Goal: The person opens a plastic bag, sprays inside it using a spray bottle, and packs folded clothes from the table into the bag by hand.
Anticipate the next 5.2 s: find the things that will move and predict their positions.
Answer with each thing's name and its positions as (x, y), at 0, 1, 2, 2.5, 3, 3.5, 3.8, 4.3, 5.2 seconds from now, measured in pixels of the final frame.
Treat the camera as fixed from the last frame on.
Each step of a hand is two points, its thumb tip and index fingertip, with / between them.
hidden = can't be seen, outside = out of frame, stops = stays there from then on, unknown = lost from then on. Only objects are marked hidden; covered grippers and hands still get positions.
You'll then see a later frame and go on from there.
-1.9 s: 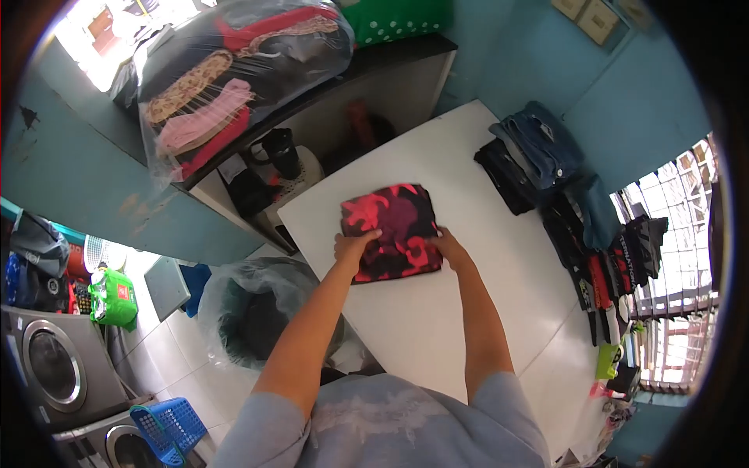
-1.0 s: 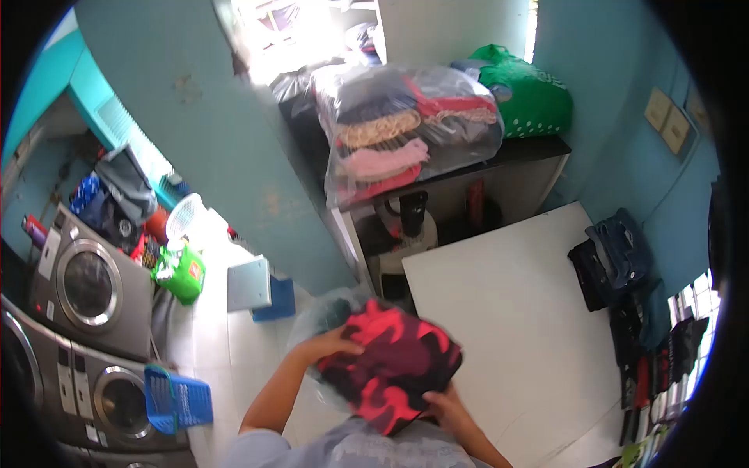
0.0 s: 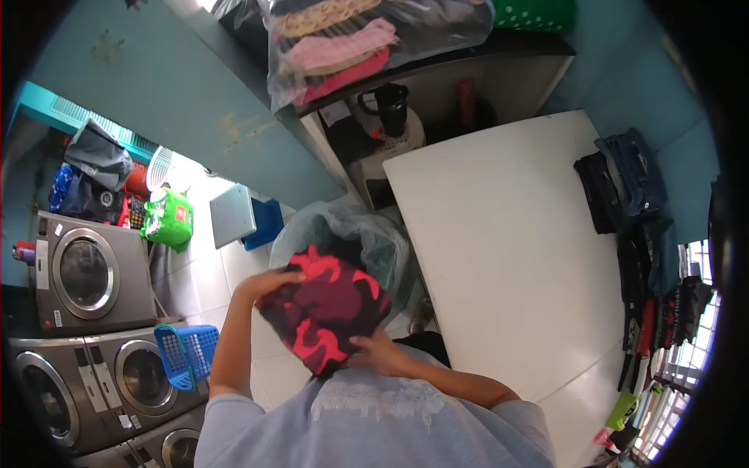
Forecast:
red and black camouflage folded clothes: (324, 309) (341, 269) (339, 265) (333, 269) (362, 272) (341, 263) (344, 267) (345, 274) (346, 272)
clear plastic bag: (349, 252) (335, 263) (339, 268) (342, 268) (349, 269) (329, 259) (346, 266) (347, 267) (335, 263)
left hand: (306, 275)/(303, 273) (324, 243)/(328, 225) (358, 294)/(377, 278) (306, 288)/(288, 282) (298, 291)/(296, 292) (322, 239)/(310, 208) (342, 213)/(340, 204) (329, 216)/(333, 211) (316, 207)/(320, 200)
right hand: (352, 339)/(358, 316) (379, 300)/(402, 285) (377, 302)/(393, 287) (338, 297)/(313, 280) (341, 298)/(320, 288) (333, 267)/(323, 252) (331, 261)/(328, 235) (332, 263)/(336, 240) (320, 302)/(312, 288)

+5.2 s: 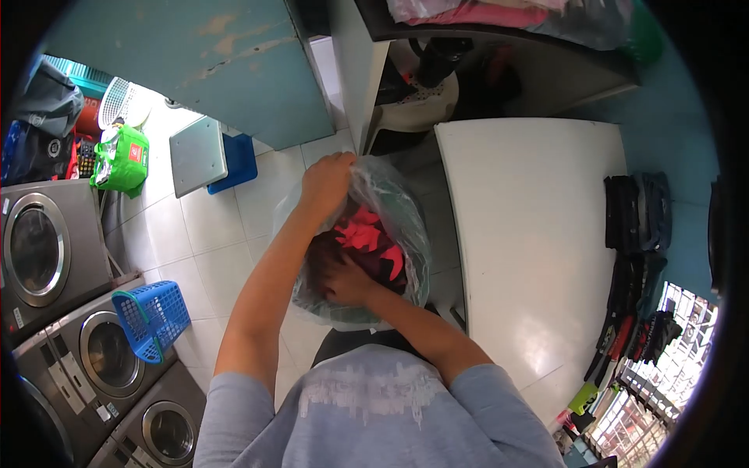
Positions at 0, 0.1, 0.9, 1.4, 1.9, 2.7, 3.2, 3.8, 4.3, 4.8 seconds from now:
clear plastic bag: (355, 242) (361, 244) (358, 243) (362, 245) (344, 236) (337, 223) stops
folded faded blue jeans: (655, 211) (655, 211) (655, 211) (655, 211) (655, 211) (648, 207) (631, 222) (579, 312) (561, 396) (553, 376)
folded black garment: (617, 213) (617, 213) (617, 213) (617, 213) (617, 213) (609, 210) (584, 216) (510, 305) (471, 343) (471, 343)
left hand: (346, 171)/(352, 163) (353, 176)/(359, 167) (292, 206)/(288, 162) (354, 228)/(358, 194) (466, 244)/(475, 232) (471, 318)/(479, 304) (492, 323)/(500, 315) (522, 345)/(524, 320) (509, 366)/(502, 344) (533, 369)/(510, 337)
right hand: (330, 288)/(319, 270) (339, 259)/(331, 238) (463, 246)/(486, 213) (547, 438)/(551, 378) unknown

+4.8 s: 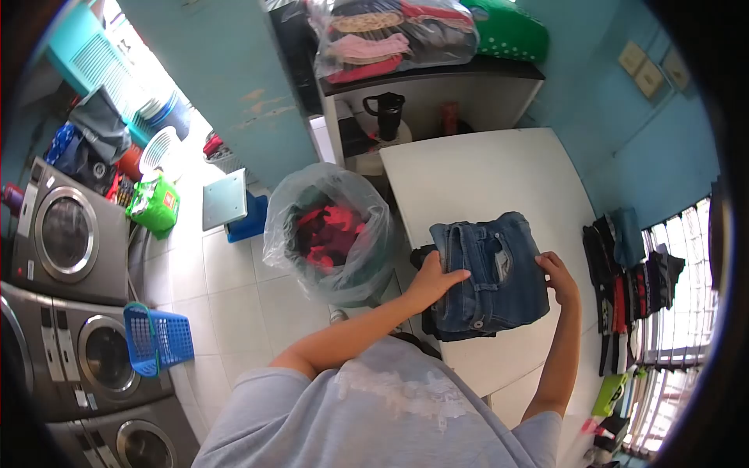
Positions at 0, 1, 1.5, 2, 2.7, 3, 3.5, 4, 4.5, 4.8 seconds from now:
clear plastic bag: (329, 232) (329, 232) (329, 232) (342, 238) (331, 224) (334, 230) (331, 222) (329, 225) (336, 229) (340, 244)
folded faded blue jeans: (489, 273) (310, 216) (311, 216) (315, 211) (328, 213) (333, 219) (330, 210) (333, 228) stops
left hand: (467, 272)/(444, 261) (305, 240)/(288, 231) (300, 249)/(290, 236) (289, 241)/(285, 246) (292, 260)/(290, 248) (319, 281)/(328, 272) (308, 289)/(316, 275) (347, 232)/(346, 202) (356, 231)/(354, 205) (357, 227)/(356, 203)
right hand: (539, 256)/(536, 258) (344, 195)/(351, 176) (350, 218)/(356, 199) (297, 244)/(287, 224) (335, 254)/(329, 248) (328, 262)/(322, 258) (358, 233)/(367, 222) (371, 242)/(375, 250) (361, 195)/(376, 178) (371, 210)/(377, 202)

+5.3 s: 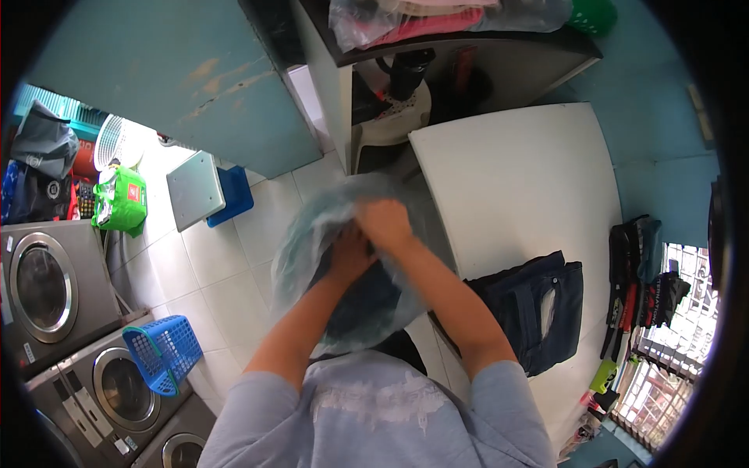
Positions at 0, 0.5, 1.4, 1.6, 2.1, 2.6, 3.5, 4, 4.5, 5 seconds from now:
clear plastic bag: (351, 264) (354, 245) (324, 244) (334, 238) (348, 239) (363, 240) (360, 237) (347, 235) stops
folded faded blue jeans: (357, 287) (362, 255) (319, 243) (321, 242) (335, 241) (369, 236) (352, 236) stops
folded dark denim jeans: (532, 311) (532, 311) (532, 311) (532, 311) (532, 311) (532, 311) (532, 311) (531, 316) (540, 317) (493, 285)
left hand: (381, 256)/(369, 222) (346, 236)/(344, 209) (377, 267)/(381, 253) (357, 260)/(359, 234) (290, 269)/(282, 275) (293, 292)/(276, 285) (385, 224)/(385, 184) (490, 349)/(486, 331) (504, 343)/(491, 326) (407, 327)/(420, 296)
right hand: (359, 214)/(364, 212) (378, 204)/(389, 177) (391, 272)/(396, 279) (398, 279)/(414, 275) (339, 292)/(298, 259) (339, 285)/(319, 260) (462, 331)/(461, 319) (582, 326)/(583, 315) (590, 329)/(582, 301) (581, 339)/(571, 263)

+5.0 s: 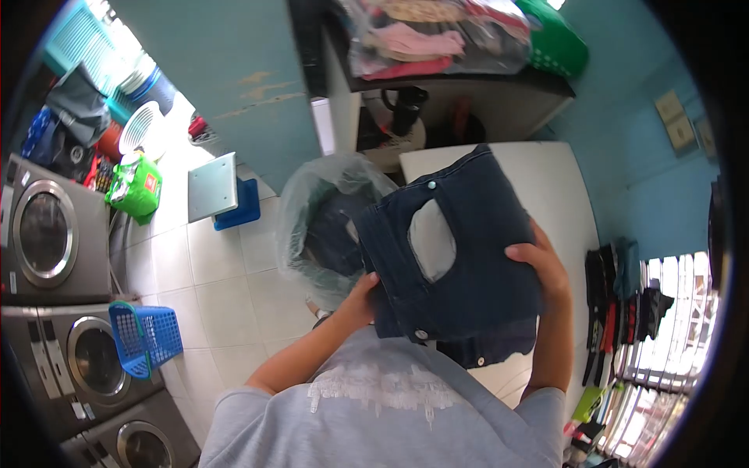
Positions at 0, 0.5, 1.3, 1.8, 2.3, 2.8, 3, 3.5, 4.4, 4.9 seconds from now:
clear plastic bag: (328, 228) (328, 228) (347, 233) (342, 238) (342, 236) (336, 235) (340, 238) (350, 245) (343, 230) (338, 237)
folded dark denim jeans: (451, 249) (346, 231) (344, 229) (349, 233) (339, 233) (334, 232) (334, 232) (353, 241) (338, 235) (342, 232)
left hand: (379, 275)/(393, 261) (323, 250)/(315, 243) (391, 247)/(399, 231) (388, 236)/(405, 231) (381, 259)/(386, 235) (333, 238)/(326, 212) (290, 246)/(266, 237) (292, 273)/(283, 273) (320, 177)/(326, 138) (349, 183)/(356, 177)
right hand: (513, 251)/(502, 209) (376, 215)/(383, 206) (408, 240)/(426, 225) (398, 258)/(400, 264) (398, 253)/(400, 262) (386, 257)/(403, 244) (339, 270)/(321, 226) (332, 288)/(308, 252) (336, 226)/(342, 201) (342, 236)/(356, 194)

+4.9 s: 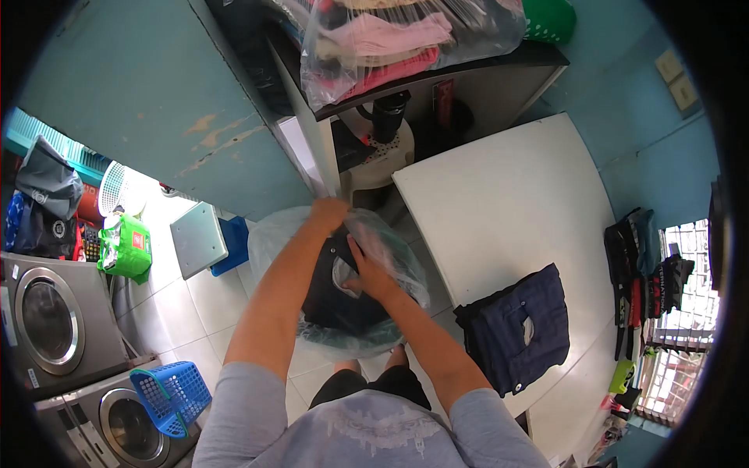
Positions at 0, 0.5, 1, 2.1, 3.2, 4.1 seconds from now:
folded navy blue trousers: (520, 329) (520, 329) (520, 329) (520, 329) (527, 330) (350, 286)
left hand: (340, 219)/(347, 209) (335, 201)/(345, 194) (307, 227)/(316, 203) (355, 298)/(363, 273) (508, 355)/(493, 339) (313, 258)/(309, 244)
right hand: (346, 286)/(351, 236) (339, 287)/(343, 241) (397, 232)/(416, 199) (476, 341)/(478, 331) (567, 314)/(560, 299) (383, 316)/(404, 289)

